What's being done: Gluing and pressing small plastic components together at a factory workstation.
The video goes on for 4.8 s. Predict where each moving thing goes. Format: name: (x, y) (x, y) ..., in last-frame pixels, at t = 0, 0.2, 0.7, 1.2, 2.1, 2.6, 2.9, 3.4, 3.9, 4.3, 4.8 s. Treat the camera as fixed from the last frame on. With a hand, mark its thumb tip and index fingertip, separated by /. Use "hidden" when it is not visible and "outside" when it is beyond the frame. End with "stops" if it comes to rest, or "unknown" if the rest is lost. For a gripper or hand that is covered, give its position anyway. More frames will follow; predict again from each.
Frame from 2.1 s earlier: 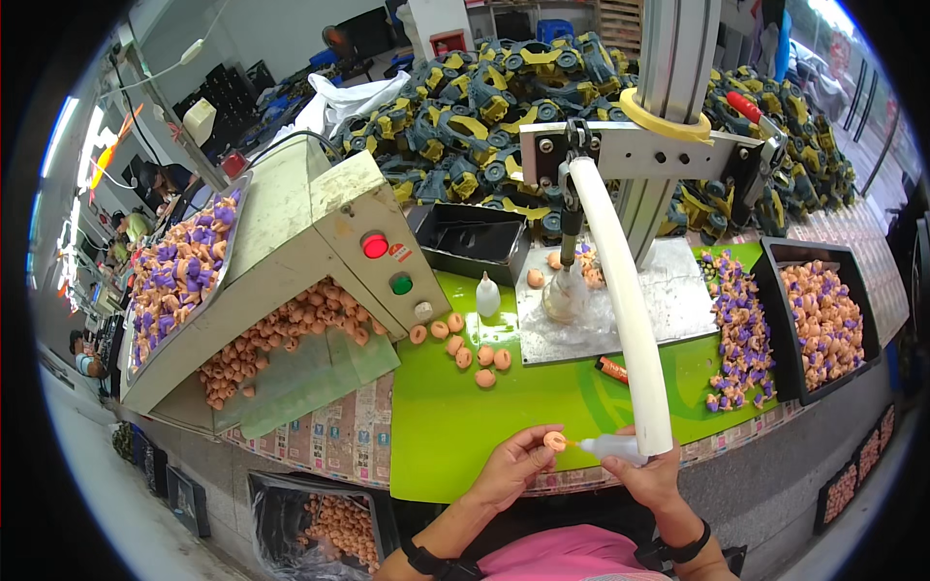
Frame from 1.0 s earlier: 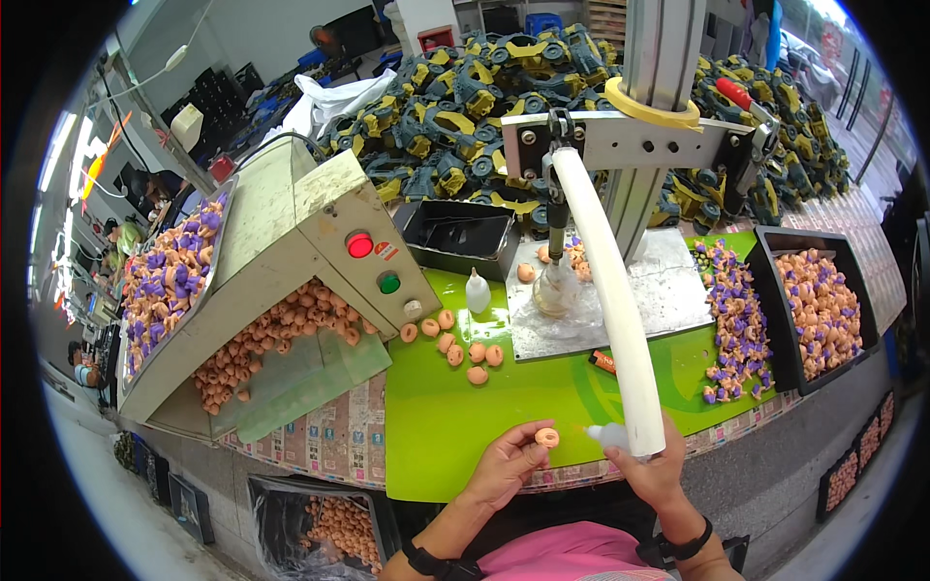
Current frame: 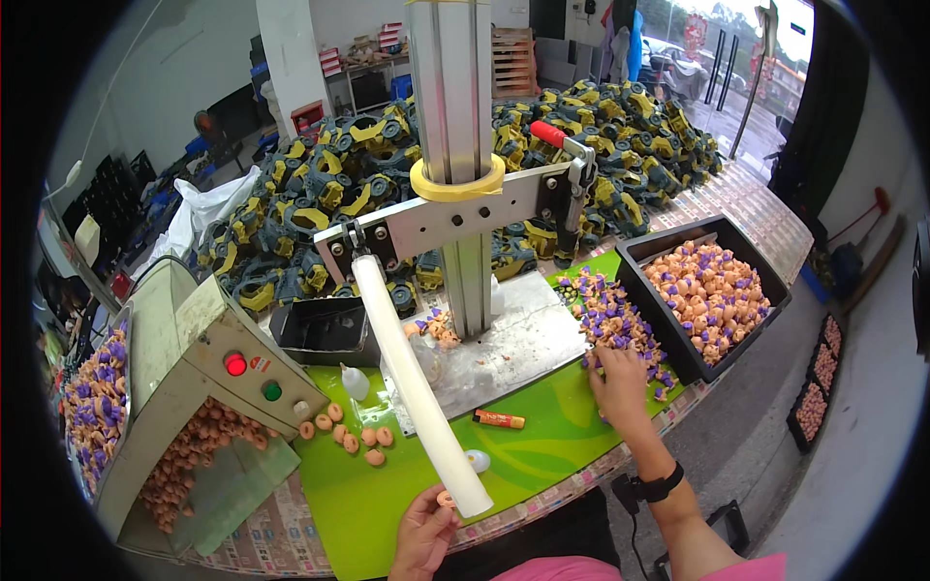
long white press lever: (410, 386) (410, 386) (410, 386) (410, 386) (392, 137) (342, 177) (342, 177) (342, 177) (342, 177) (342, 175) (417, 334)
peach plastic doll head: (446, 498) (442, 502) (484, 511) (497, 521) (451, 508) (392, 497) (394, 458) (416, 377) (418, 372) (424, 368) hidden
purple and peach doll body: (596, 359) (546, 398) (498, 509) (509, 519) (450, 497) (381, 488) (382, 448) (405, 371) (407, 371) hidden hidden
assembled purple and peach doll: hidden hidden hidden hidden hidden (422, 371) (440, 371) (717, 300) hidden hidden hidden
left hand: (447, 508)/(442, 486) (448, 512)/(444, 490) (487, 519)/(489, 497) (500, 530)/(502, 514) (450, 515)/(452, 499) (391, 503)/(389, 489) (390, 464)/(392, 449) (420, 379)/(416, 375) (426, 372)/(415, 362) (431, 369)/(423, 361) (428, 411)/(402, 381)
right hand: (596, 371)/(597, 353) (563, 400)/(565, 389) (506, 512)/(501, 500) (513, 523)/(503, 515) (349, 332)/(305, 249) (456, 369)/(458, 358) (462, 373)/(451, 364) (709, 309)/(711, 301) (500, 367)/(491, 354) (331, 221)/(354, 150) (456, 523)/(449, 507)

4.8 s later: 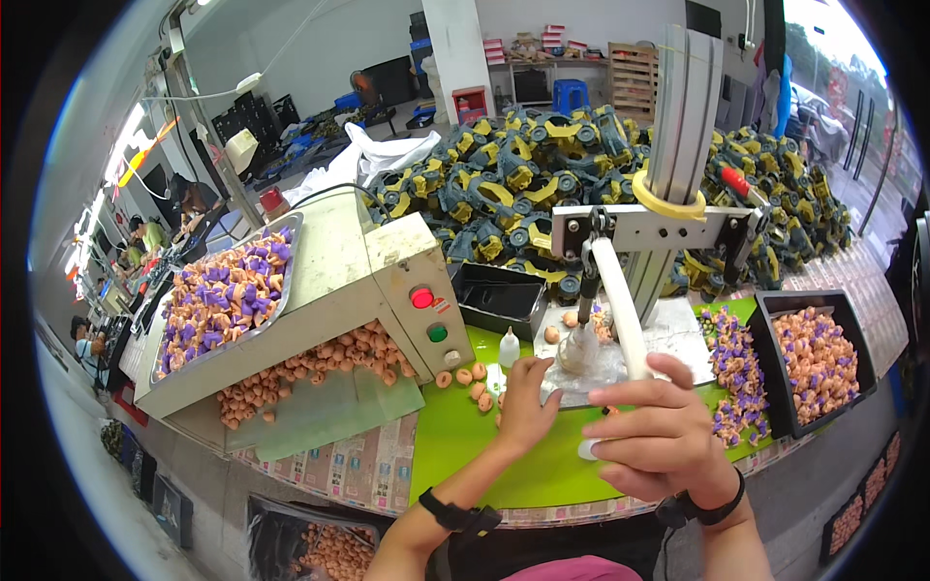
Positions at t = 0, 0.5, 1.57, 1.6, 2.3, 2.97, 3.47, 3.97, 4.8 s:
translucent glue squeeze bottle: (589, 449) (589, 449) (595, 463) (596, 463) (614, 474) (607, 480) (607, 477) (612, 481) (577, 443)
long white press lever: (622, 312) (621, 343) stops
handful of peach doll heads: (487, 401) (489, 404) (521, 479) (522, 479) (537, 481) (539, 483) (540, 484) (538, 484) (537, 493)
left hand: (560, 394)/(548, 361) (519, 424)/(513, 398) (515, 455)/(532, 448) (518, 456)/(534, 448) (531, 463)/(550, 462) (532, 463)/(555, 465) (533, 463)/(555, 466) (533, 466)/(550, 466) (521, 475)/(546, 474)
right hand: (609, 472)/(611, 456) (613, 492)/(620, 463) (582, 476)/(592, 449) (584, 478)/(593, 452) (596, 491)/(618, 466) (588, 494)/(606, 471) (590, 491)/(605, 470) (600, 493)/(612, 475) (633, 434)/(636, 410)

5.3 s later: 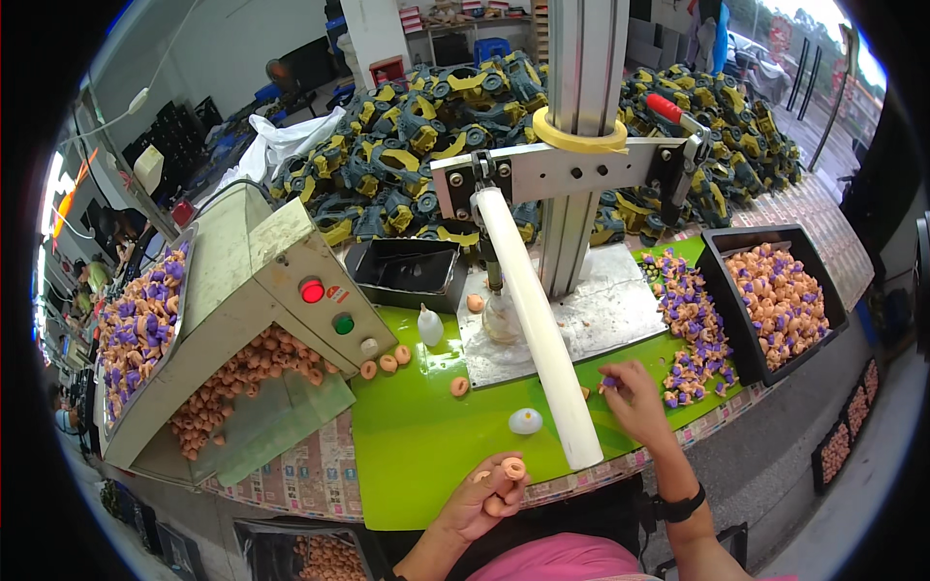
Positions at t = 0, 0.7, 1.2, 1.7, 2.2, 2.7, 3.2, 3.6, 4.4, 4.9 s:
long white press lever: (536, 320) (536, 320) (536, 320) (535, 311) (458, 110) (458, 110) (458, 110) (458, 110) (615, 286) (541, 315)
peach plastic doll head: hidden hidden hidden hidden (493, 329) (646, 291) hidden hidden hidden hidden
purple and peach doll body: hidden hidden hidden hidden (510, 324) (650, 297) hidden hidden hidden hidden
handful of peach doll heads: (498, 488) (513, 479) (512, 480) (483, 490) (433, 485) (410, 452) (448, 381) (479, 332) hidden hidden
purple and peach doll body: (607, 383) (557, 473) (555, 474) (505, 450) (440, 440) (413, 407) (447, 347) (496, 322) hidden hidden
left hand: (495, 467)/(519, 461) (527, 472)/(539, 466) (529, 470)/(534, 478) (488, 463)/(507, 464) (438, 457)/(451, 448) (415, 419)/(425, 408) (461, 353)/(463, 347) (502, 324)/(495, 315) (511, 338)/(496, 320) (416, 384)/(434, 407)
right hand: (607, 390)/(602, 377) (557, 483)/(556, 463) (555, 486)/(555, 468) (520, 401)/(493, 352) (542, 295)/(542, 267) (653, 308)/(652, 298) (757, 319)/(760, 305) (629, 380)/(627, 369) (475, 306)/(476, 237) (518, 435)/(538, 371)

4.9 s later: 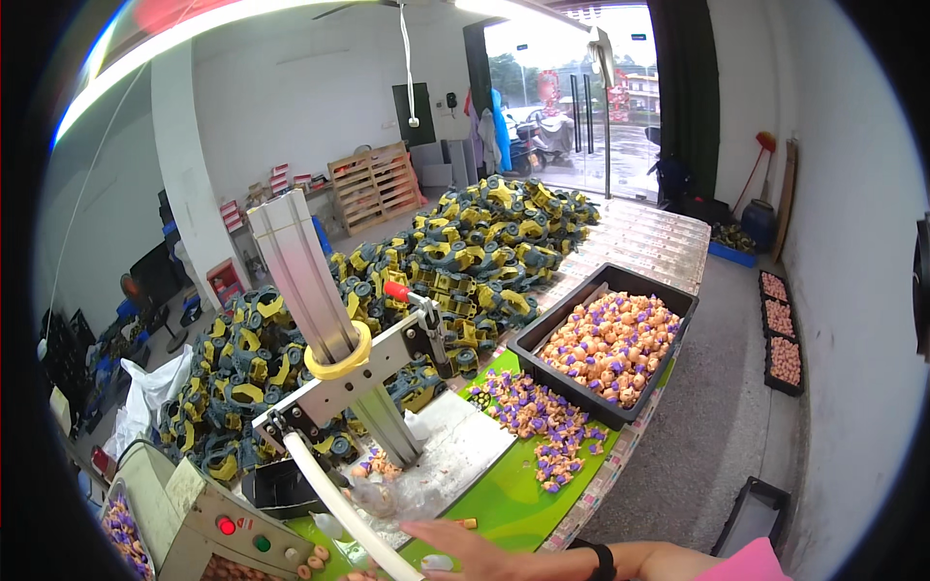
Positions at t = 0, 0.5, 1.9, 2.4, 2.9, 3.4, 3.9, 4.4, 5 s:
translucent glue squeeze bottle: (437, 564) hidden (490, 576) (497, 565) (449, 560) (446, 562) stops
purple and peach doll body: hidden hidden hidden hidden hidden (546, 451) (525, 462) outside outside
left hand: (338, 571)/outside outside outside outside outside outside outside stops
right hand: (425, 577)/(405, 530) outside/(437, 562) outside/(494, 570) (503, 580)/(504, 560) (465, 573)/(451, 547) (548, 452)/(543, 440) (517, 465)/(515, 453) outside outside/(465, 579)

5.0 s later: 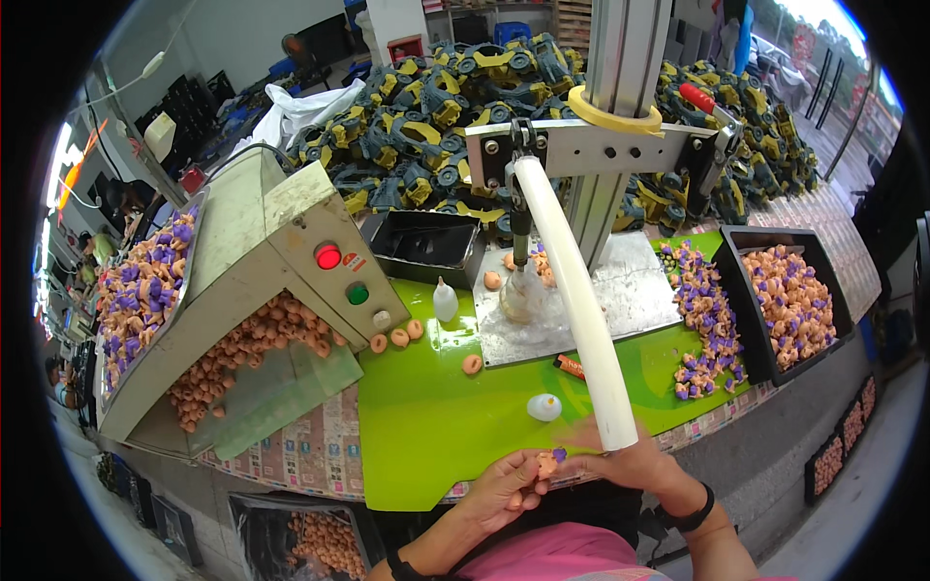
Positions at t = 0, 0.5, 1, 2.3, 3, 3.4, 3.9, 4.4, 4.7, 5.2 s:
translucent glue squeeze bottle: (543, 408) (543, 408) (543, 408) (543, 408) (543, 408) (543, 408) (545, 406) (579, 450) (593, 460) (587, 461)
long white press lever: (575, 293) (507, 23) (493, 87) (493, 87) (602, 122) (565, 279) (580, 295) stops
handful of peach doll heads: (519, 494) (488, 497) (459, 466) hidden hidden (478, 374) (485, 449) (498, 460) (519, 453) (522, 454)
purple and peach doll body: (558, 456) (504, 466) (486, 421) (512, 300) hidden hidden hidden hidden hidden hidden
left hand: (529, 459)/(547, 461) (494, 454)/(510, 452) (467, 420)/(477, 414) (523, 304)/(510, 305) (516, 306)/(506, 299) (480, 346)/(479, 338) (471, 433)/(496, 423) (486, 455)/(501, 441) (511, 460)/(519, 438) (516, 462)/(523, 441)
right hand: (568, 459)/(562, 442) (525, 114)/(516, 60) (522, 314)/(519, 298) (659, 356)/(656, 344) (501, 105)/(540, 13) (544, 423)/(542, 381) (538, 423)/(552, 380) (563, 465)/(578, 430) (572, 478)/(596, 445) (567, 482)/(588, 449)

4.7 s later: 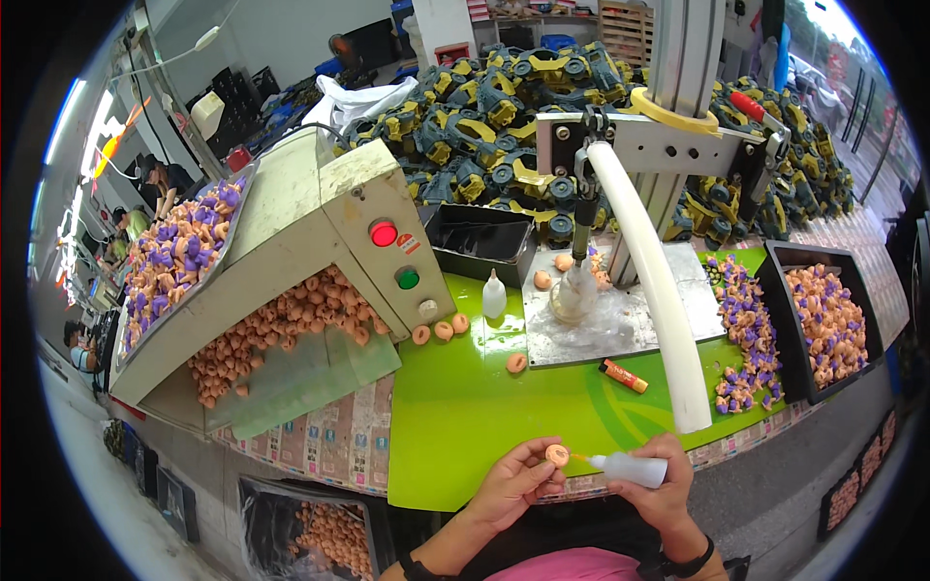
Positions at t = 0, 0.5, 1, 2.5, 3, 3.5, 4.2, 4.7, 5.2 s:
translucent glue squeeze bottle: (632, 468) (626, 468) (630, 477) (590, 410) stops
long white press lever: (657, 279) (657, 279) (657, 279) (657, 279) (657, 279) (657, 279) (608, 26) (574, 74) (574, 74)
handful of peach doll heads: (555, 458) (559, 459) (559, 460) (545, 459) (573, 473) (574, 493) (546, 469) (498, 439) (452, 417)
purple and peach doll body: hidden hidden hidden hidden hidden hidden (631, 305) (586, 299) (765, 281)
purple and peach doll body: hidden hidden hidden (721, 373) (604, 479) (598, 495) (552, 456) (502, 423) (446, 401)
left hand: (546, 464)/(557, 442) (552, 466)/(561, 445) (553, 468)/(560, 448) (543, 463)/(550, 447) (566, 480)/(579, 459) (573, 497)/(583, 483) (539, 475)/(550, 458) (493, 444)/(506, 431) (452, 413)/(456, 409)
right hand: (609, 485)/(636, 453) (604, 489)/(628, 455) (607, 493)/(633, 466) (715, 372)/(722, 366) (600, 493)/(598, 469) (600, 506)/(600, 487) (591, 88)/outside (592, 323)/(584, 302) (754, 296)/(756, 284)

